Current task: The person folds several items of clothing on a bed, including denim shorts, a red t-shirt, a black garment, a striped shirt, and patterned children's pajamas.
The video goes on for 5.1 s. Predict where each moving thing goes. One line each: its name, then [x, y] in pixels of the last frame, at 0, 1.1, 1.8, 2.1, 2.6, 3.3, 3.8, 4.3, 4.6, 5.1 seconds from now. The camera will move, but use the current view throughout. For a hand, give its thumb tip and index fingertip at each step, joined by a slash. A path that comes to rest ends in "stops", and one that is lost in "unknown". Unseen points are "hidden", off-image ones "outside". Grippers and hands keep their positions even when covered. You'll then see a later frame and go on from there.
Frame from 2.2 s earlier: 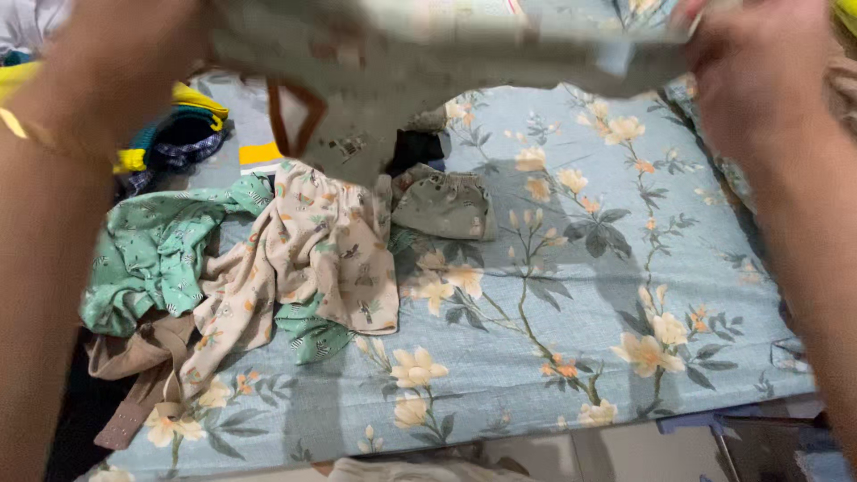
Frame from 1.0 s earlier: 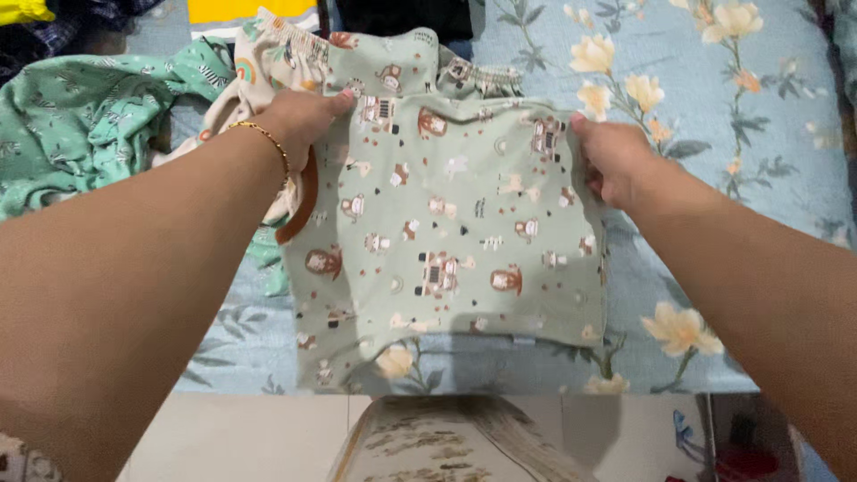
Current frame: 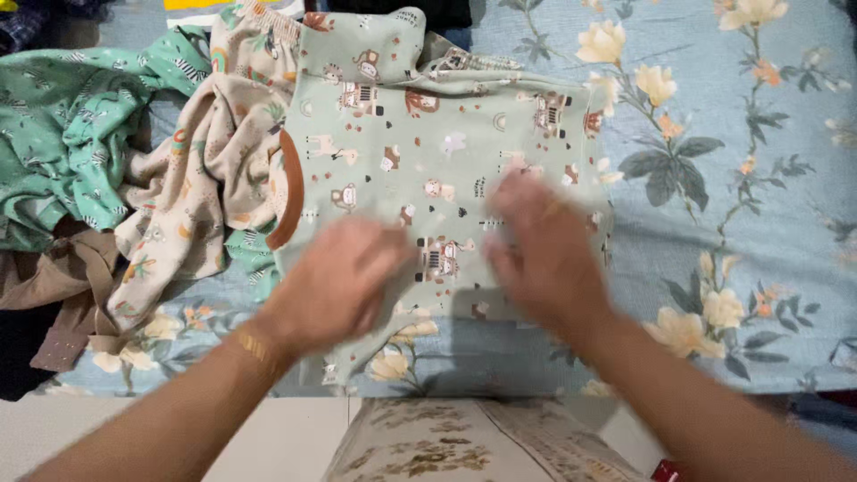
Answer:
sage green animal-print shirt: [439, 204] [437, 180] [445, 169] [462, 139] [449, 205] [448, 175] [438, 198] [446, 198] [448, 198] [335, 215]
left hand: [362, 275]/[392, 238] [325, 231]/[317, 206] [337, 207]/[311, 171] [351, 226]/[346, 210] [345, 240]/[345, 163] [360, 70]/[327, 39] [313, 202]/[321, 163] [340, 190]/[359, 152] [314, 140]/[332, 100] [334, 151]/[364, 166]
right hand: [511, 242]/[522, 197] [588, 225]/[588, 220] [519, 197]/[512, 166] [396, 191]/[376, 163] [391, 164]/[410, 180] [548, 135]/[545, 101] [573, 188]/[567, 180] [595, 184]/[612, 192] [561, 191]/[580, 195] [363, 184]/[378, 169]

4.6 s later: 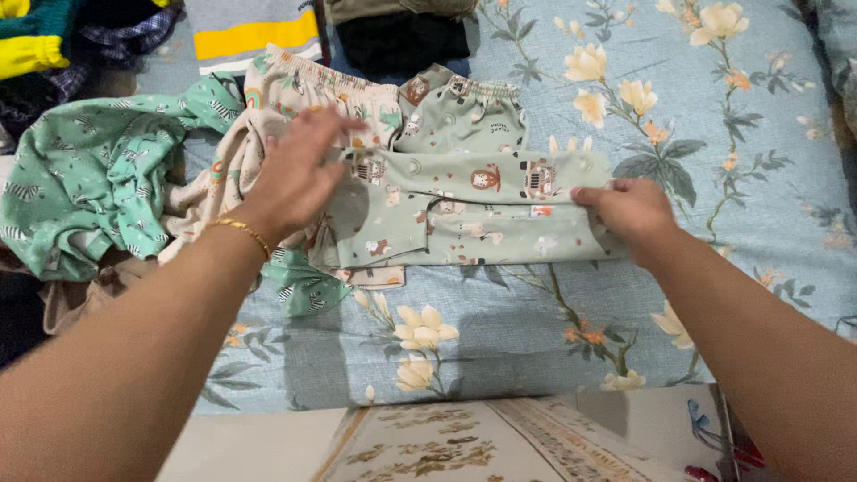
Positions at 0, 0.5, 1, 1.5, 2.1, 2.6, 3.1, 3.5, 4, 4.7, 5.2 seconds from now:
sage green animal-print shirt: [466, 208] [377, 227] [391, 213] [318, 124] [479, 114] [512, 86] [555, 3] outside stops
sage green animal-print shorts: [463, 118] [463, 118] [463, 118] hidden hidden [495, 190] [531, 55] [506, 43] stops
cream rainbow-print shorts: [328, 100] [328, 100] [328, 100] [328, 100] [328, 100] [328, 100] [328, 100] [329, 171] [245, 144] outside outside
left hand: [344, 160]/[358, 123] [361, 169]/[387, 182] [344, 165]/[315, 157] [343, 87]/[416, 94] [443, 109]/[435, 104] [467, 137]/[461, 136] [430, 119]/[424, 60] [304, 98]/[296, 62] [224, 35]/outside outside outside
right hand: [573, 195]/[590, 199] [391, 197]/[402, 184] [437, 197]/[458, 199] [335, 67]/[397, 46] [533, 89]/[551, 99] [541, 116]/[547, 103] outside [376, 151]/[391, 96] [368, 75]/[360, 35] outside outside

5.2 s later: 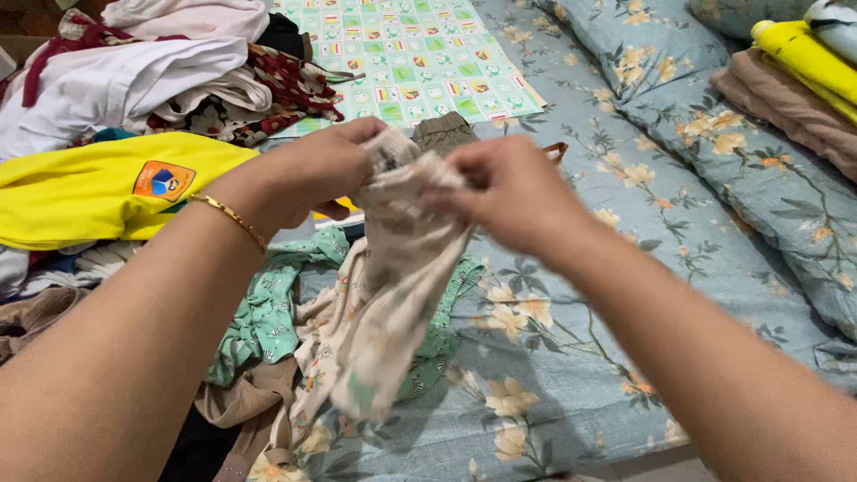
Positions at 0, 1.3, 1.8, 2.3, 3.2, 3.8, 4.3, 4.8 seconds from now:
cream rainbow-print shorts: [402, 261] [535, 286] [536, 309] [537, 263] [595, 183] [543, 203] [528, 177] [528, 177]
cream rainbow-print shirt: [321, 335] [321, 335] [321, 335] [321, 335] [321, 335] [321, 335] [432, 247] [386, 263]
left hand: [375, 170]/[404, 154] [498, 342]/[504, 326] [499, 331]/[479, 309] [479, 287]/[518, 319] [564, 155]/[559, 149] [427, 295]/[387, 261] [404, 205]/[434, 207] [354, 221]/[383, 204]
right hand: [426, 205]/[426, 192] [564, 364]/[543, 343] [543, 316]/[561, 310] [551, 298]/[535, 279] [588, 178]/[573, 175] [551, 190]/[582, 173] [450, 249]/[445, 258] [442, 243]/[446, 219]

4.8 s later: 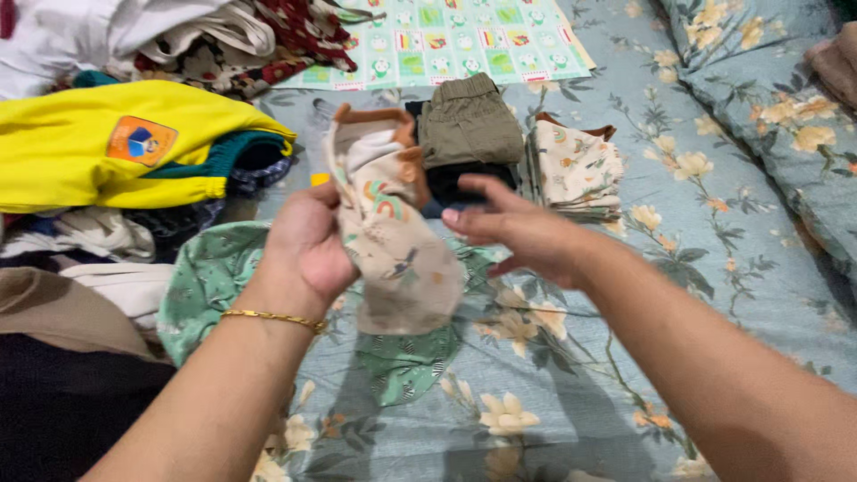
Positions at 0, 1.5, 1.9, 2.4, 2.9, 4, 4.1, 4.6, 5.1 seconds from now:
cream rainbow-print shirt: [388, 228] [427, 286] [543, 242] [572, 251] [492, 175] [440, 244] [442, 240] [426, 185] [433, 165]
left hand: [350, 176]/[387, 158] [319, 211]/[392, 268] [398, 273]/[436, 226] [388, 200]/[379, 162] outside/[329, 7] [360, 225]/[363, 184] [345, 199]/[338, 151] [305, 85]/[306, 62] outside
right hand: [453, 215]/[462, 183] [568, 231]/[544, 212] [682, 133]/[680, 106] [773, 147]/[828, 150] [723, 159]/[745, 155] [632, 212]/[643, 204] [638, 209]/[664, 198] [654, 164]/[661, 158] [729, 126]/[736, 114]

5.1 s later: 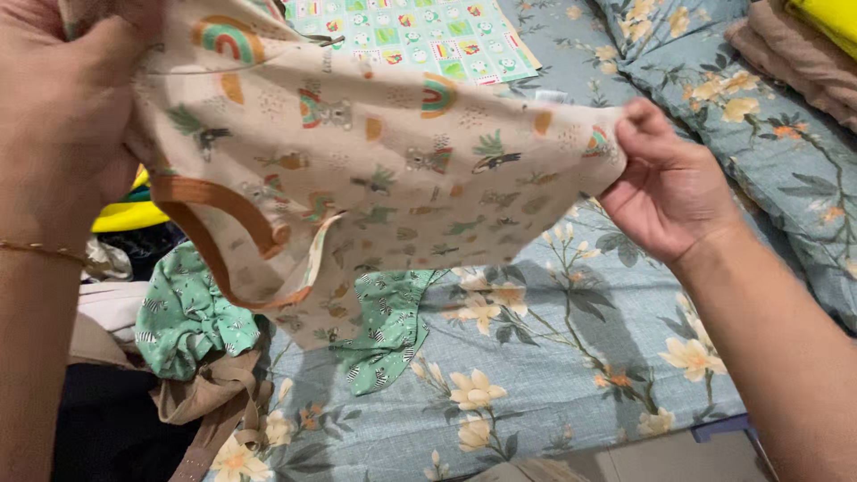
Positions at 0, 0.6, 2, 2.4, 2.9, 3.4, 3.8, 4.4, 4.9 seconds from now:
cream rainbow-print shirt: [375, 174] [391, 181] [466, 301] [472, 305] [481, 307] [482, 296] [480, 311] [431, 299] [420, 300]
left hand: outside [190, 87]/[197, 69] [363, 339]/[352, 318] [375, 268]/[351, 257] [400, 245]/[395, 245] [399, 259]/[405, 244] [403, 322]/[395, 316] [364, 241]/[400, 273] [390, 269]/[372, 264]
right hand: [628, 118]/[633, 108] [606, 126]/[604, 105] [587, 331]/[587, 300] [567, 272]/[570, 242] [560, 256]/[570, 247] [582, 277]/[579, 266] [599, 283]/[599, 285] [430, 269]/[449, 271] [461, 279]/[460, 303]

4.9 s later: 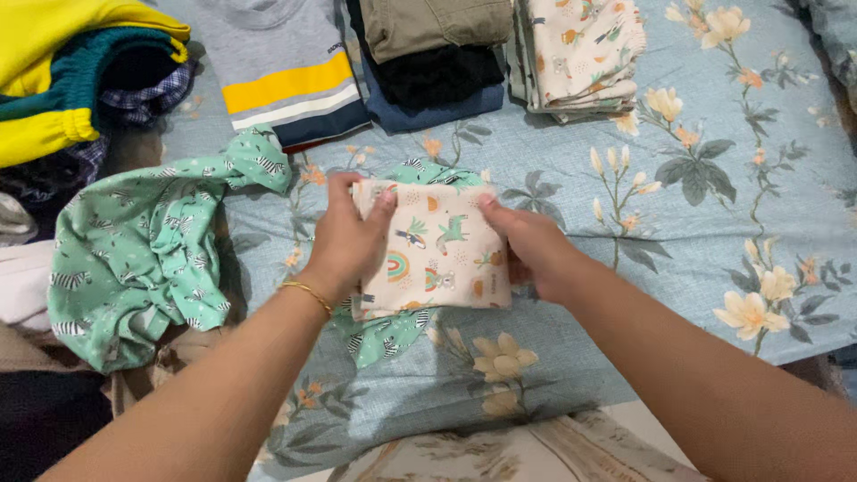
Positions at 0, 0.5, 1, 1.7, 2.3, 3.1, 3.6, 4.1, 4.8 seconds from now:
cream rainbow-print shirt: [435, 248] [566, 85] outside outside outside stops
mint green zebra-print shorts: [386, 335] [386, 335] [386, 335] [386, 335] [399, 253] [422, 214] hidden [536, 213] [446, 125]
left hand: [389, 192]/[360, 179] [454, 75]/[530, 88] outside [418, 215]/[365, 171] [383, 210]/[381, 181] [163, 83]/[241, 103] unknown
right hand: [486, 205]/[479, 232] [494, 188]/[488, 162] outside [612, 19]/outside [428, 145]/[420, 142] [618, 7]/[630, 30] outside [508, 23]/outside [561, 163]/[520, 37]

